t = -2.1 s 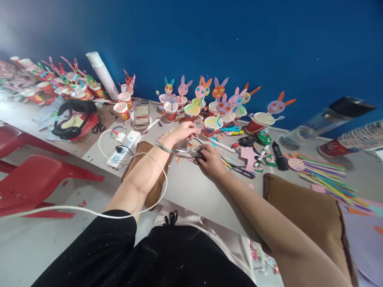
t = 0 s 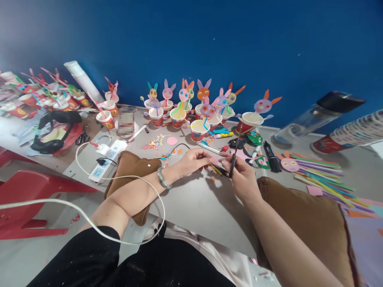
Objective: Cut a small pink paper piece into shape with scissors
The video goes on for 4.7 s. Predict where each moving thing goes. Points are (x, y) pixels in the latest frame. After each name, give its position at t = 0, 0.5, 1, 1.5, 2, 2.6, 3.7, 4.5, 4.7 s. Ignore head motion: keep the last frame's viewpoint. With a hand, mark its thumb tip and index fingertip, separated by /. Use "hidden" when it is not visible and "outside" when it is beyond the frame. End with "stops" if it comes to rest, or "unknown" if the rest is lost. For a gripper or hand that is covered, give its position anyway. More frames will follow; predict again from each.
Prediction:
black-handled scissors: (235, 155) (228, 157) (218, 164) (214, 165) stops
small pink paper piece: (214, 160) (208, 154) (207, 151) (209, 153) (209, 154) (209, 153) stops
left hand: (218, 160)/(212, 162) (209, 153)/(203, 155) (209, 152)/(203, 149) (208, 152)/(201, 149) (209, 152)/(201, 149) (208, 153)/(201, 150) (207, 152)/(201, 148) (205, 151)/(200, 147) (204, 150)/(199, 146)
right hand: (220, 161)/(220, 158) (215, 165)/(217, 168) (207, 177)/(211, 171) (207, 180)/(210, 180) (206, 179)/(210, 181) (206, 178)/(210, 181) (209, 179)/(211, 182) stops

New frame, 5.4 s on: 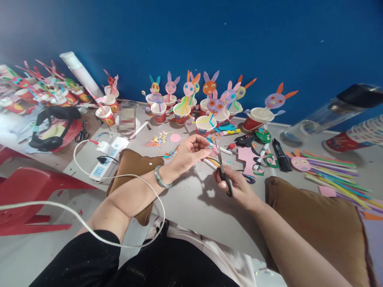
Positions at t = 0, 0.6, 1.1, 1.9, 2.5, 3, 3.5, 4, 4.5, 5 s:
left hand: (214, 150)/(207, 145) (215, 152)/(207, 146) (215, 152)/(208, 146) (217, 156)/(211, 157) stops

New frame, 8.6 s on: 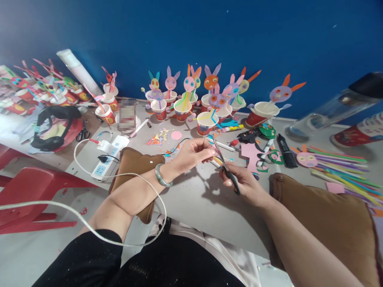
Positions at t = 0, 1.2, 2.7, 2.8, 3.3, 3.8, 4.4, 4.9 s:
black-handled scissors: (224, 165) (224, 165) (231, 161) (233, 161) (229, 158) (241, 155) (235, 160) (225, 162)
small pink paper piece: (216, 151) (216, 150) (216, 156) (219, 161) (224, 162) (224, 167) (220, 150) (220, 150)
left hand: (218, 151)/(210, 154) (218, 149)/(211, 153) (220, 154)/(216, 154) (220, 159)/(219, 157) (224, 174)/(229, 154) (230, 177)/(225, 163) (226, 151)/(220, 157) (224, 151)/(216, 158)
right hand: (222, 181)/(227, 183) (222, 179)/(227, 183) (231, 175)/(230, 180) (227, 172)/(229, 178) (219, 167)/(224, 172) (225, 164)/(232, 169) (226, 174)/(223, 169) (220, 181)/(218, 178)

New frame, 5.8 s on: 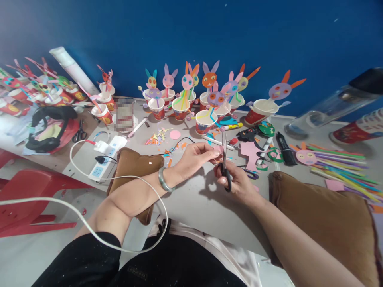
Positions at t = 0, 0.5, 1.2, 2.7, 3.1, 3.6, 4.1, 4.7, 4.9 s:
left hand: (221, 152)/(215, 157) (220, 151)/(213, 157) (219, 150)/(213, 156) (217, 148)/(212, 152) (216, 147)/(212, 152) (216, 146)/(210, 150) (218, 150)/(212, 153) stops

